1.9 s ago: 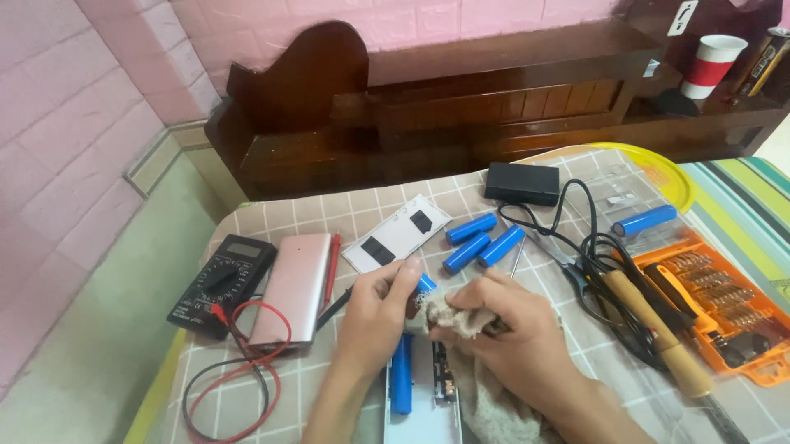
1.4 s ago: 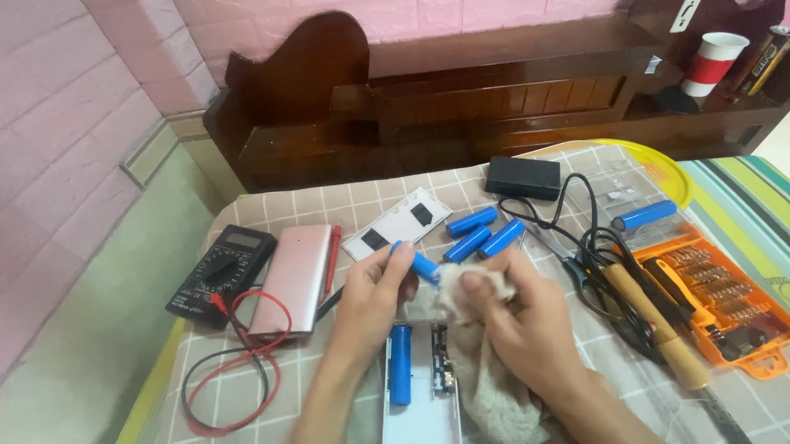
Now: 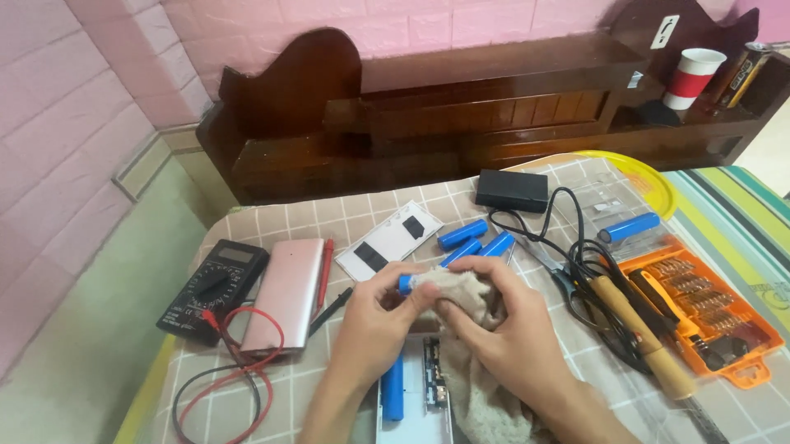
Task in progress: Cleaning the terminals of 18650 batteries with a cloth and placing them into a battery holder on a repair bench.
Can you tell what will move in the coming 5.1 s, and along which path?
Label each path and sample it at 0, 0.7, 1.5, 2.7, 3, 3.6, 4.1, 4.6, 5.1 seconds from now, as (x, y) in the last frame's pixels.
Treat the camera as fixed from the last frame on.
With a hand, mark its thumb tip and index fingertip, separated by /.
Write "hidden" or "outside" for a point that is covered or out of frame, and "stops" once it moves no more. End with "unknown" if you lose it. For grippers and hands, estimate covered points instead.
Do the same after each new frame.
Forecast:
blue 18650 battery: (407, 284) hidden hidden hidden hidden hidden hidden (419, 291) (437, 277)
beige cleaning cloth: (463, 300) (456, 294) (452, 310) (454, 311) (459, 314) (456, 301) (458, 307) (458, 309) (457, 316)
left hand: (438, 281)/(442, 276) (427, 293)/(445, 279) (425, 277)/(443, 277) (430, 290)/(429, 287) (444, 309)/(446, 290) (427, 285)/(438, 277) (428, 287)/(433, 268) (447, 298)/(451, 274) (443, 295)/(431, 278)
right hand: (442, 306)/(452, 273) (453, 301)/(449, 268) (458, 303)/(449, 277) (471, 282)/(450, 269) (482, 283)/(460, 286) (450, 302)/(453, 276) (467, 286)/(480, 238) (469, 279)/(455, 260) (460, 287)/(455, 270)

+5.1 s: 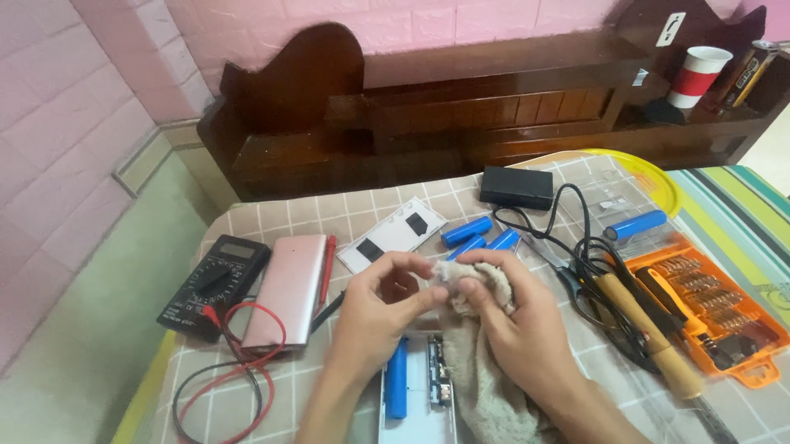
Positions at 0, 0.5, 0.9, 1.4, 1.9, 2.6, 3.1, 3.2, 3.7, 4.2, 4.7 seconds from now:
blue 18650 battery: (442, 273) (434, 273) (435, 275) (433, 268) (430, 270) (429, 271) (433, 269) (435, 275) (414, 279) (421, 278) (412, 276)
beige cleaning cloth: (463, 312) (475, 303) (474, 295) (459, 297) (465, 313) (473, 296) (470, 306) (464, 309) (458, 311) (462, 307) (460, 334)
left hand: (449, 291)/(436, 273) (440, 282)/(447, 272) (445, 283)/(444, 273) (437, 277)/(440, 260) (420, 265)/(435, 268) (419, 260)/(426, 286) (410, 257)/(436, 260) (431, 269)/(441, 257) (385, 254)/(419, 264) (396, 257)/(423, 269) (418, 270)/(431, 270)
right hand: (465, 282)/(460, 265) (451, 302)/(440, 276) (454, 304)/(450, 276) (471, 285)/(454, 257) (460, 288)/(442, 268) (449, 297)/(457, 275) (468, 279)/(468, 266) (463, 286)/(454, 272) (465, 284)/(458, 286) (478, 281)/(444, 268) (437, 320)/(423, 289)

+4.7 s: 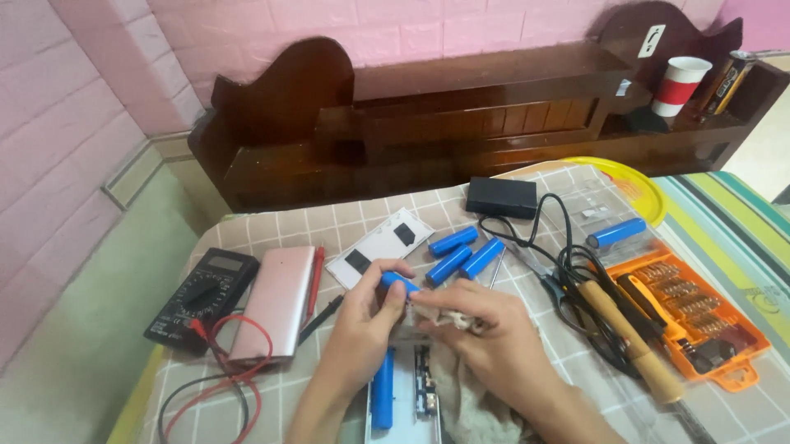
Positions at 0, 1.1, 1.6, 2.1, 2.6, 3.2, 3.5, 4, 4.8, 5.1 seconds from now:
beige cleaning cloth: (447, 343) (458, 330) (458, 349) (457, 352) (458, 341) (448, 298) (454, 307) (443, 311) (446, 316) (438, 310)
left hand: (405, 279)/(419, 280) (395, 275)/(417, 283) (396, 273)/(417, 283) (398, 271)/(416, 285) (401, 272)/(417, 282) (419, 286)/(411, 287) (420, 287)/(418, 287) (407, 277)/(417, 276) (431, 299)/(425, 281) (411, 295)/(426, 275)
right hand: (424, 329)/(410, 299) (422, 334)/(411, 307) (428, 328)/(415, 306) (430, 325)/(419, 307) (433, 308)/(417, 298) (444, 304)/(445, 277) (432, 313)/(449, 291) (461, 292)/(478, 307) (458, 290)/(473, 286) (451, 295)/(443, 263)

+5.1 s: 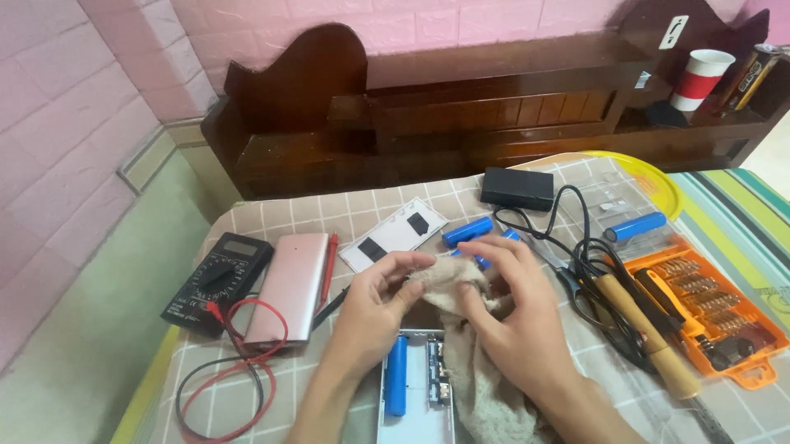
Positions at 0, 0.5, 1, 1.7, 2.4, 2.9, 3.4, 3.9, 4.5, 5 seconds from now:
beige cleaning cloth: (451, 300) (454, 304) (455, 305) (454, 285) (460, 297) (465, 294) (462, 299) (473, 300) (469, 296) (462, 305)
left hand: (423, 284)/(438, 265) (437, 285)/(439, 260) (439, 287)/(446, 265) (419, 269)/(415, 279) (442, 282)/(445, 263) (451, 293)/(453, 274) (450, 285)/(446, 266) (452, 293)/(448, 272) (432, 274)/(444, 265) (424, 268)/(431, 268)
right hand: (464, 284)/(456, 252) (455, 289)/(454, 269) (469, 298)/(464, 274) (453, 288)/(462, 248) (484, 284)/(461, 262) (455, 300)/(445, 275) (470, 275)/(463, 267) (457, 301)/(436, 278) (459, 290)/(455, 275) (476, 280)/(461, 251)

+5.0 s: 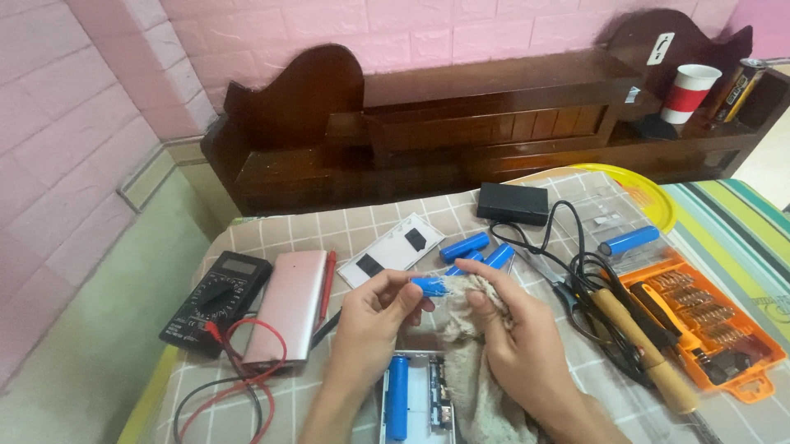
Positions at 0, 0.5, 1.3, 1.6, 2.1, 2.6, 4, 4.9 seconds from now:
left hand: (423, 284)/(430, 283) (407, 272)/(435, 263) (405, 272)/(431, 275) (421, 280)/(432, 283) (422, 279)/(439, 278) (408, 272)/(420, 275) (419, 275)/(427, 278) (417, 275)/(432, 283)
right hand: (474, 296)/(459, 266) (439, 334)/(444, 314) (434, 339)/(435, 318) (440, 325)/(455, 318) (429, 341)/(441, 314) (443, 314)/(440, 301) (430, 338)/(428, 315) (444, 327)/(443, 317)

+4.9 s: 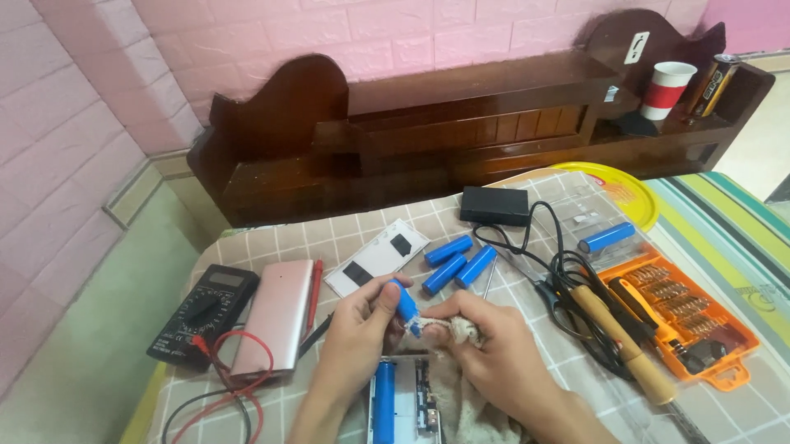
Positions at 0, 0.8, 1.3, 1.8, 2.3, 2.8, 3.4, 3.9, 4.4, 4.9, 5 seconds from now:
blue 18650 battery: (405, 305) (410, 299) hidden hidden hidden hidden hidden hidden (409, 299) (426, 295) (422, 295)
beige cleaning cloth: (453, 333) (455, 319) (445, 310) (443, 312) (447, 321) (444, 314) (444, 313) (446, 315) (453, 318) (462, 309) (460, 308)
left hand: (400, 282)/(417, 289) (436, 305)/(432, 295) (400, 285)/(418, 274) (395, 282)/(421, 298) (402, 293)/(414, 335) (412, 292)/(428, 312) (427, 306)/(427, 284) (429, 308)/(424, 287) (427, 305)/(430, 287) (390, 275)/(416, 289) (420, 292)/(425, 290)
right hand: (429, 332)/(428, 322) (432, 326)/(430, 299) (428, 324)/(432, 295) (425, 324)/(434, 287) (421, 338)/(428, 304) (428, 326)/(429, 296) (429, 328)/(424, 290) (438, 320)/(440, 305) (431, 321)/(419, 295) (459, 316)/(452, 292) (460, 321)/(451, 294)

